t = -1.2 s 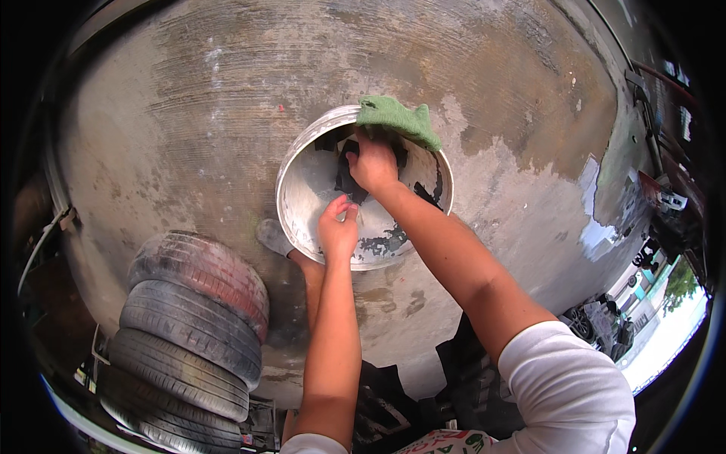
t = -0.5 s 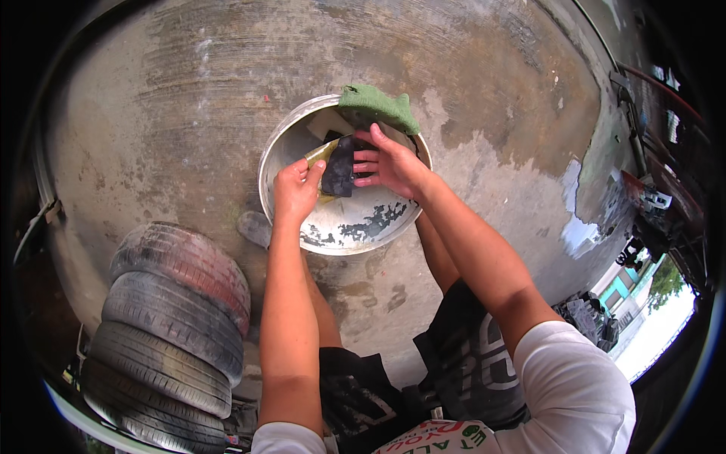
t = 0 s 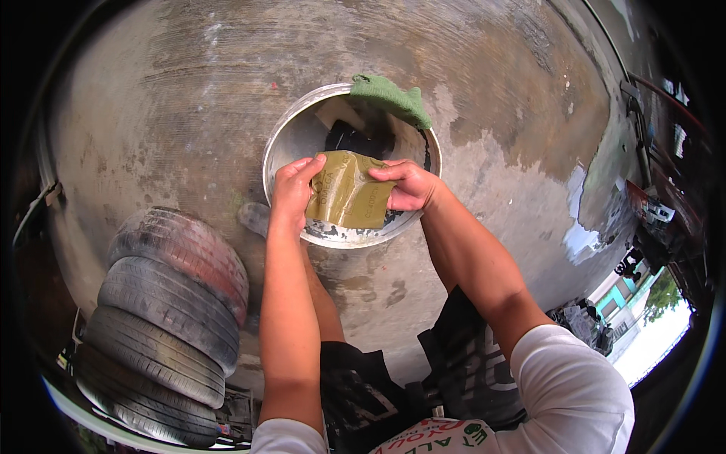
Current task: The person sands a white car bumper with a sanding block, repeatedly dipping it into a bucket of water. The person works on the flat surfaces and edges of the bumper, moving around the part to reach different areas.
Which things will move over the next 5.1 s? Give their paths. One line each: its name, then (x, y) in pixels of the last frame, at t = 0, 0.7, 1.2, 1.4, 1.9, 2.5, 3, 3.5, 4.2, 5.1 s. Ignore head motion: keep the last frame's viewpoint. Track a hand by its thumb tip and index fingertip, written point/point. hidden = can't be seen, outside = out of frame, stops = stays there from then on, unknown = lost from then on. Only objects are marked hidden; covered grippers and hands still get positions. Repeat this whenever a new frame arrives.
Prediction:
black sandpaper sheet with olive backing: (349, 191) (355, 147) (333, 174) (359, 176) (341, 154) (358, 140) (283, 260) hidden hidden hidden
small white piece of soap: hidden (292, 154) (346, 171) (344, 161) (340, 141) (336, 123) hidden hidden (169, 423) hidden
left hand: (322, 157)/(327, 165) (310, 128)/(306, 131) (361, 158)/(345, 154) (341, 153)/(321, 136) (364, 159)/(357, 149) (329, 116)/(327, 113) (102, 250)/(99, 153) unknown
right hand: (372, 169)/(347, 168) (374, 162)/(362, 134) (368, 146)/(339, 149) (355, 165)/(330, 170) (364, 125)/(343, 137) (339, 110)/(342, 106) (280, 259)/(209, 207) unknown

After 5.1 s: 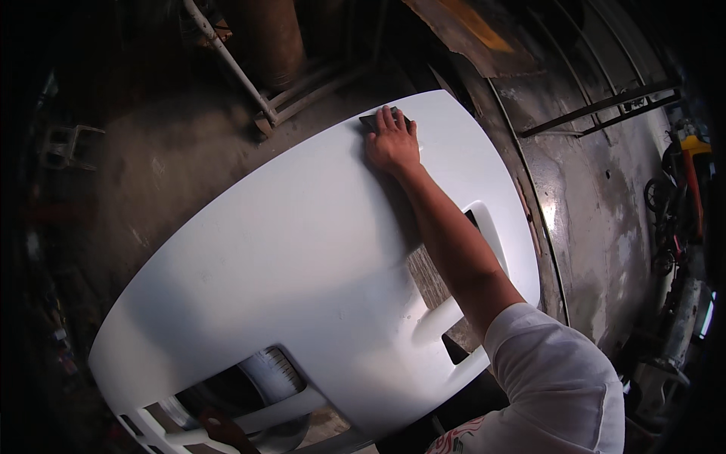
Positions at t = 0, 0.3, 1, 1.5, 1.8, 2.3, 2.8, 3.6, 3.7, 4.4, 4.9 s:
black sandpaper sheet with olive backing: (385, 123) (224, 214) (269, 267) (338, 318) (349, 365) (362, 392) (452, 315) (397, 276) (348, 321) (413, 340) (424, 324)
small white piece of soap: hidden hidden hidden (214, 407) (247, 409) (257, 410) (248, 411) (246, 407) (242, 413) stops
left hand: (209, 411)/(207, 411) (204, 404)/(204, 404) (206, 406)/(204, 408) (212, 398)/(209, 395) (248, 396)/(245, 393) (257, 399)/(254, 398) (247, 399)/(245, 396) stops
right hand: (365, 142)/(374, 117) (226, 233)/(210, 205) (297, 271)/(270, 245) (345, 355)/(330, 318) (345, 387)/(340, 357) (359, 403)/(351, 383) (438, 317)/(464, 284) (376, 301)/(389, 270) (360, 319)/(366, 289) (414, 354)/(412, 329) (438, 327)/(428, 306)

